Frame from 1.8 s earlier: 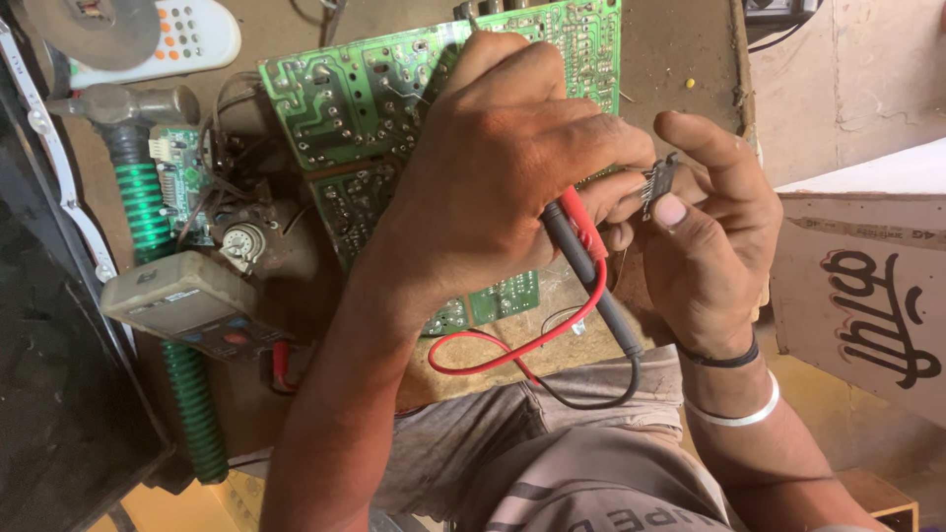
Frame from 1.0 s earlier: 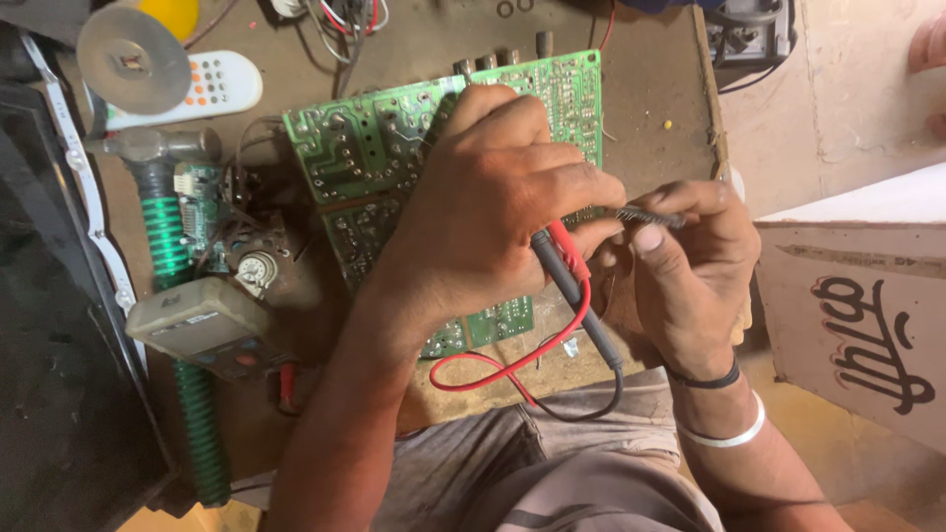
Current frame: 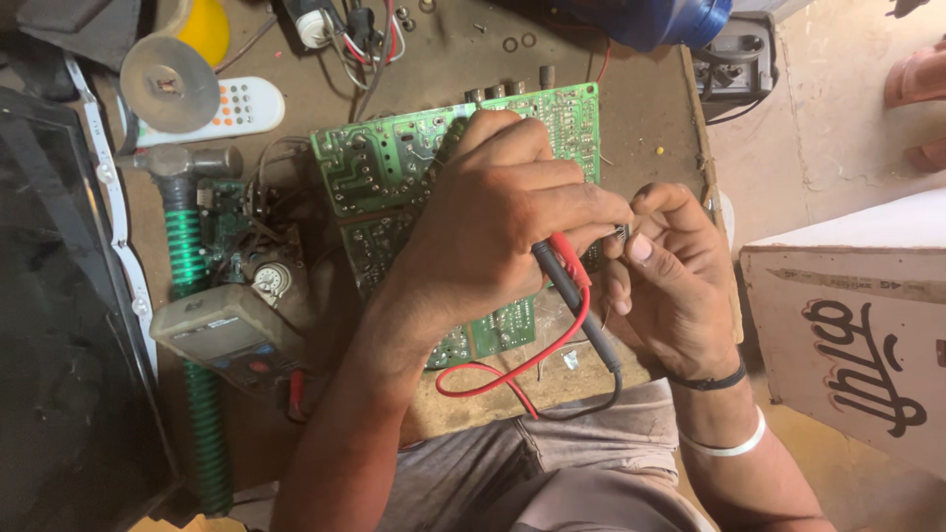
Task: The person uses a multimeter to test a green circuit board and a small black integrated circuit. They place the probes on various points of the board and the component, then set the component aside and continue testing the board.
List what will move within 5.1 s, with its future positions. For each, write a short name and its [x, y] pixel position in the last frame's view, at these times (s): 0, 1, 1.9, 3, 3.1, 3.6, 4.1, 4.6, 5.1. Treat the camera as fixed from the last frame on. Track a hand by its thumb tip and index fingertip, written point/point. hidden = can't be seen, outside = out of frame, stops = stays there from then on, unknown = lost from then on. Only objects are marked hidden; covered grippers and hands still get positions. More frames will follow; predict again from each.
left hand: [608, 241]/[618, 210] [619, 235]/[636, 214] [600, 238]/[587, 219] [605, 235]/[592, 221] [604, 232]/[595, 219] [605, 235]/[591, 224] [603, 232]/[587, 223] [606, 242]/[595, 234] [606, 242]/[599, 229]
right hand: [643, 244]/[643, 206] [630, 249]/[642, 221] [622, 243]/[644, 221] [641, 230]/[639, 215] [638, 232]/[639, 218] [632, 242]/[634, 220] [628, 241]/[634, 218] [633, 236]/[636, 217] [643, 238]/[632, 219]

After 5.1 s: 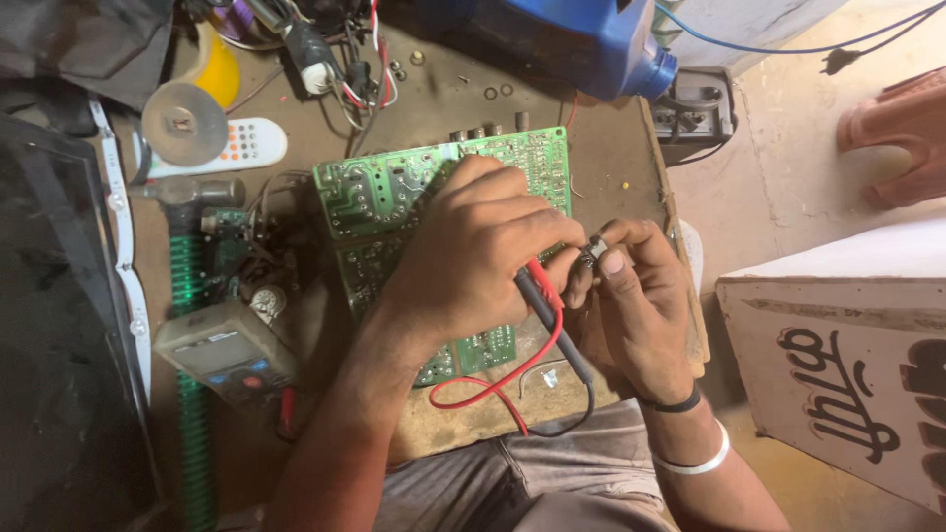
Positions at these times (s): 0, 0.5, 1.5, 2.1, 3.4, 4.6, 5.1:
small black integrated circuit: [593, 251] [587, 250] [591, 225] [555, 135] [491, 241] [507, 238] [526, 150]
red multimeter probe: [541, 279] [543, 273] [565, 254] [501, 210] [394, 165] [390, 178] [392, 160]
black multimeter probe: [544, 312] [550, 308] [575, 282] [515, 252] [342, 294] stops
left hand: [573, 260]/[565, 248] [569, 267]/[548, 259] [577, 249]/[550, 232] [523, 157]/[507, 150] [340, 225]/[388, 75] [339, 217]/[385, 68] [332, 209]/[377, 74]
right hand: [610, 259]/[600, 244] [597, 259]/[601, 238] [609, 231]/[607, 212] [551, 144]/[571, 107] [491, 258]/[498, 235] [502, 262]/[507, 230] [523, 171]/[532, 131]

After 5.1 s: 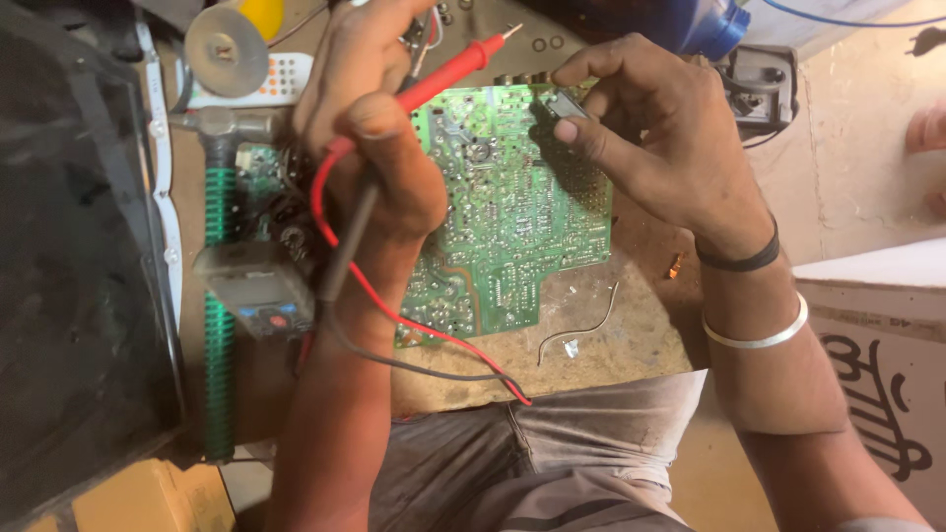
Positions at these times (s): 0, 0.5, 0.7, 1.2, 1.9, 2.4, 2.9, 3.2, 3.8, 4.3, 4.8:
small black integrated circuit: [566, 108] [555, 118] [544, 126] [542, 128] [552, 112] [590, 191] [619, 252] [612, 254] [646, 259] stops
red multimeter probe: [433, 84] [427, 28] [397, 92] [401, 92] [400, 111] [398, 136] [369, 123] [370, 113] [375, 107] [378, 120] [388, 115]
black multimeter probe: [359, 219] [383, 178] [390, 179] [394, 181] [396, 182] [403, 183] [373, 185] [372, 175] [379, 174] [393, 168] [391, 175]
left hand: [369, 118]/outside [414, 44]/[429, 10] [425, 40]/[448, 18] [432, 44]/[451, 24] [443, 47]/[453, 27] [442, 70]/[448, 57] [423, 38]/[437, 8] [420, 33]/[438, 14] [408, 22]/[431, 20] [400, 16]/[426, 12] [410, 13]/[440, 3]
right hand: [560, 129]/[575, 88] [551, 139]/[563, 95] [542, 147]/[547, 106] [538, 150]/[541, 110] [549, 135]/[559, 91] [867, 147]/[924, 93] [630, 261]/[634, 232] [637, 257]/[643, 228] [941, 506]/outside [572, 481]/[551, 329] [470, 408]/[464, 336]

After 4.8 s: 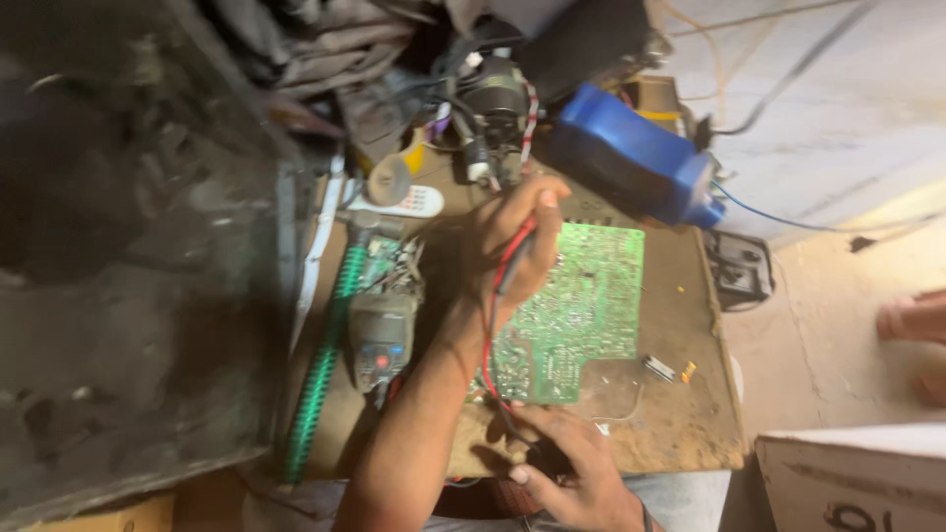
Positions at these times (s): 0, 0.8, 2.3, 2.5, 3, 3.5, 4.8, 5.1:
red multimeter probe: [522, 235] hidden [543, 445] [548, 441] [566, 442] [544, 401] [552, 375] [550, 372]
black multimeter probe: [514, 266] hidden [557, 510] [581, 488] [635, 430] [652, 420] [617, 384] [620, 382]
left hand: [549, 193]/[560, 192] [425, 405]/[421, 395] [572, 504]/[559, 468] [588, 502]/[573, 463] [567, 511]/[572, 471] [541, 426]/[531, 393] [562, 373]/[559, 349] [559, 374]/[554, 347]
right hand: [515, 469]/[521, 404] [559, 487]/[554, 476] outside [574, 517]/[579, 504] [665, 458]/[619, 401] [633, 412]/[646, 389] [613, 383]/[613, 360] [614, 382]/[615, 359]

